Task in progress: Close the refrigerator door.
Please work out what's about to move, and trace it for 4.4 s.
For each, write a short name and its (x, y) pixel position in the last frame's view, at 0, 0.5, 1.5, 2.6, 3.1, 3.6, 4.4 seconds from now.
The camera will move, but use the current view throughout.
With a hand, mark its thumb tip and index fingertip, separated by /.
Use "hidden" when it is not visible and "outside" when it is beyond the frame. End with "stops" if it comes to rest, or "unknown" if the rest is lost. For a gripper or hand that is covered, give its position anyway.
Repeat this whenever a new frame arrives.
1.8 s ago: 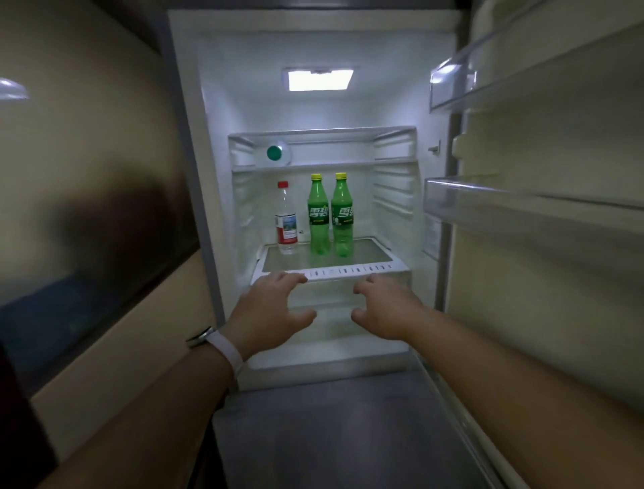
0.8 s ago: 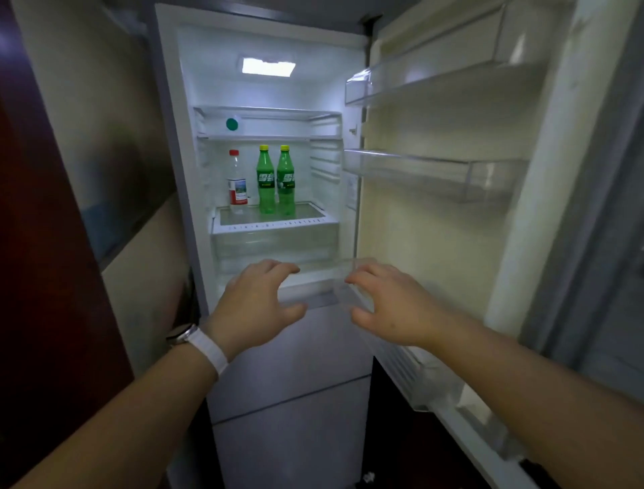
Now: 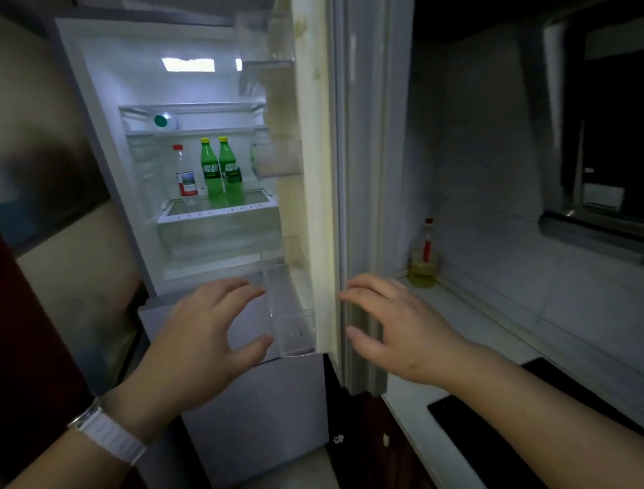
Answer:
refrigerator upper door: (337, 181) (315, 178) (229, 170) (193, 173) (191, 164) (200, 163) (202, 148)
left hand: (271, 338)/(263, 291) (322, 344)/(310, 288) (209, 293)/(193, 235) (156, 270)/(115, 234) (170, 271)/(151, 241) (170, 258)/(149, 230) (178, 257)/(157, 225)
right hand: (348, 326)/(338, 291) (373, 309)/(376, 261) (253, 328)/(247, 293) (238, 274)/(230, 251) (221, 256)/(210, 236) (222, 253)/(212, 232) (231, 255)/(225, 236)

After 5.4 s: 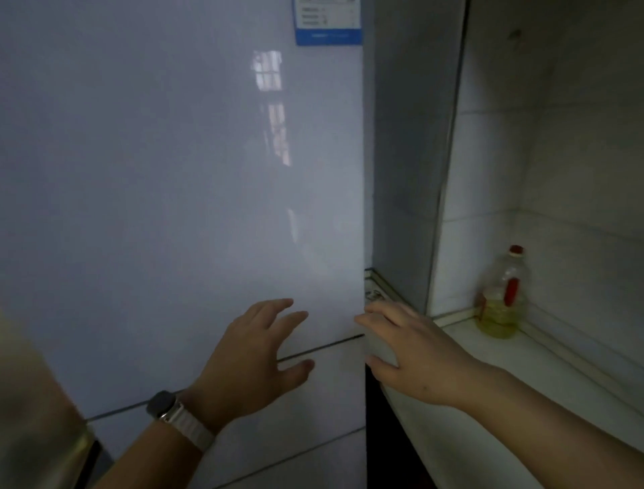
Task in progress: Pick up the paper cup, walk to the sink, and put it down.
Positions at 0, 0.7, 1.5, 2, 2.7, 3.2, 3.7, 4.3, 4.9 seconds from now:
left hand: (312, 364)/(304, 313) (442, 419)/(455, 367) unknown
right hand: (367, 356)/(355, 313) (525, 455)/(530, 390) unknown

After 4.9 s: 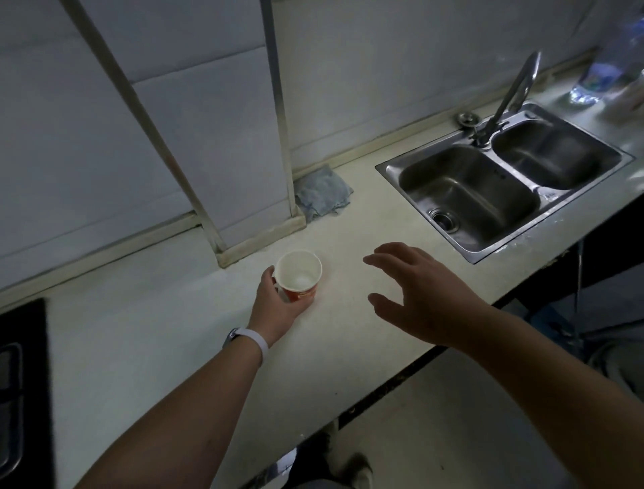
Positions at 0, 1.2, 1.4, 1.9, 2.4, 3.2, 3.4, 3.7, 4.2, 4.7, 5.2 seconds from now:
red paper cup: (298, 276) (394, 258) (446, 259) (614, 291) outside outside outside outside outside outside outside
left hand: (315, 296)/(280, 267) (405, 282)/(393, 241) (453, 290)/(447, 240) outside/(643, 269) outside outside outside outside outside outside outside
right hand: (368, 298)/(362, 256) (421, 287)/(427, 247) (476, 297)/(489, 255) outside outside outside outside outside outside outside outside

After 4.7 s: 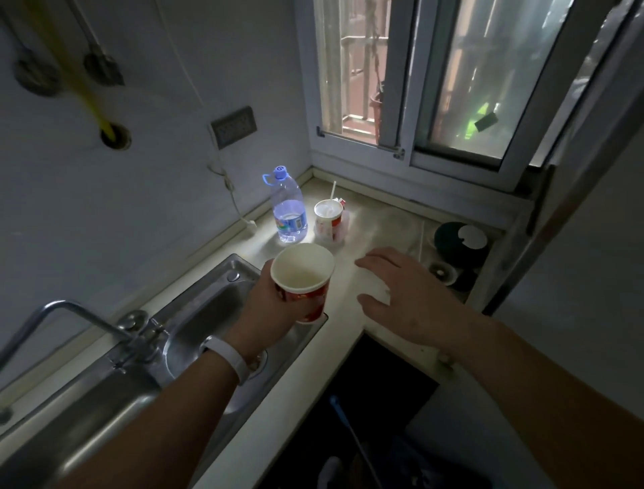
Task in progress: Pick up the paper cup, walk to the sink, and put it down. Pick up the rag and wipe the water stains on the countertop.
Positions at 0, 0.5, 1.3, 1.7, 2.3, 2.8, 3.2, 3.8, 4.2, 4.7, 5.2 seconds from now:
red paper cup: (303, 279) (296, 244) (305, 239) (309, 243) (307, 240) (305, 243) (305, 243) (305, 243) (305, 243) hidden hidden
left hand: (322, 303)/(297, 260) (307, 254)/(287, 228) (313, 245)/(295, 224) (314, 248)/(297, 232) (301, 249)/(282, 231) (275, 255)/(265, 227) (246, 293)/(236, 250) outside outside unknown
right hand: (359, 297)/(355, 259) (325, 252)/(324, 229) (313, 239)/(314, 223) (318, 245)/(320, 232) (316, 239)/(318, 223) (305, 232)/(305, 212) (291, 251)/(285, 222) (94, 380)/(68, 331) outside unknown

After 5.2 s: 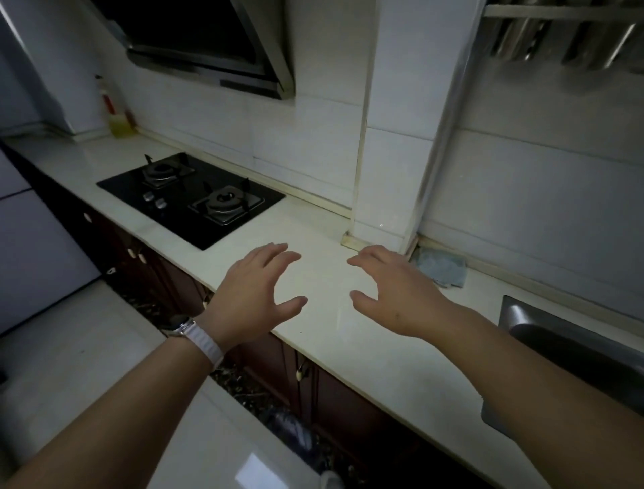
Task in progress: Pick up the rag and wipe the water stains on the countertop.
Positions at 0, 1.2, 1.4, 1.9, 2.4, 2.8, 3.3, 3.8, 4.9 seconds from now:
blue-grey rag: (440, 267) (440, 267) (440, 267) (440, 267) (440, 267) (436, 263) (429, 263) (392, 257) (342, 308)
left hand: (305, 298)/(298, 252) (337, 223)/(342, 202) (341, 224)/(349, 207) (367, 245)/(376, 229) (382, 263)/(389, 253) (385, 263)/(390, 256) (383, 255)/(389, 248) (362, 250)/(370, 241) (326, 279)/(337, 270)
right hand: (350, 289)/(347, 255) (369, 228)/(378, 216) (366, 232)/(378, 221) (400, 257)/(413, 248) (425, 274)/(434, 261) (427, 272)/(434, 264) (433, 266)/(433, 267) (399, 258)/(400, 264) (336, 309)/(354, 306)

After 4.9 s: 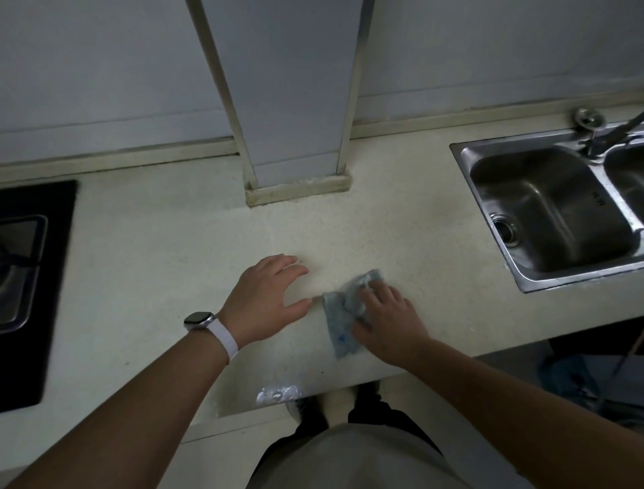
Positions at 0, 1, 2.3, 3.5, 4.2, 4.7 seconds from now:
blue-grey rag: (352, 311) (334, 261) (191, 280) (342, 276) (376, 221) (299, 241)
left hand: (310, 298)/(304, 267) (274, 268)/(267, 240) (160, 291)/(145, 275) (308, 273)/(293, 255) (323, 253)/(310, 231) (285, 265)/(270, 244)
right hand: (351, 320)/(356, 290) (307, 268)/(324, 235) (174, 316)/(160, 278) (327, 303)/(311, 270) (351, 233)/(352, 204) (276, 263)/(266, 230)

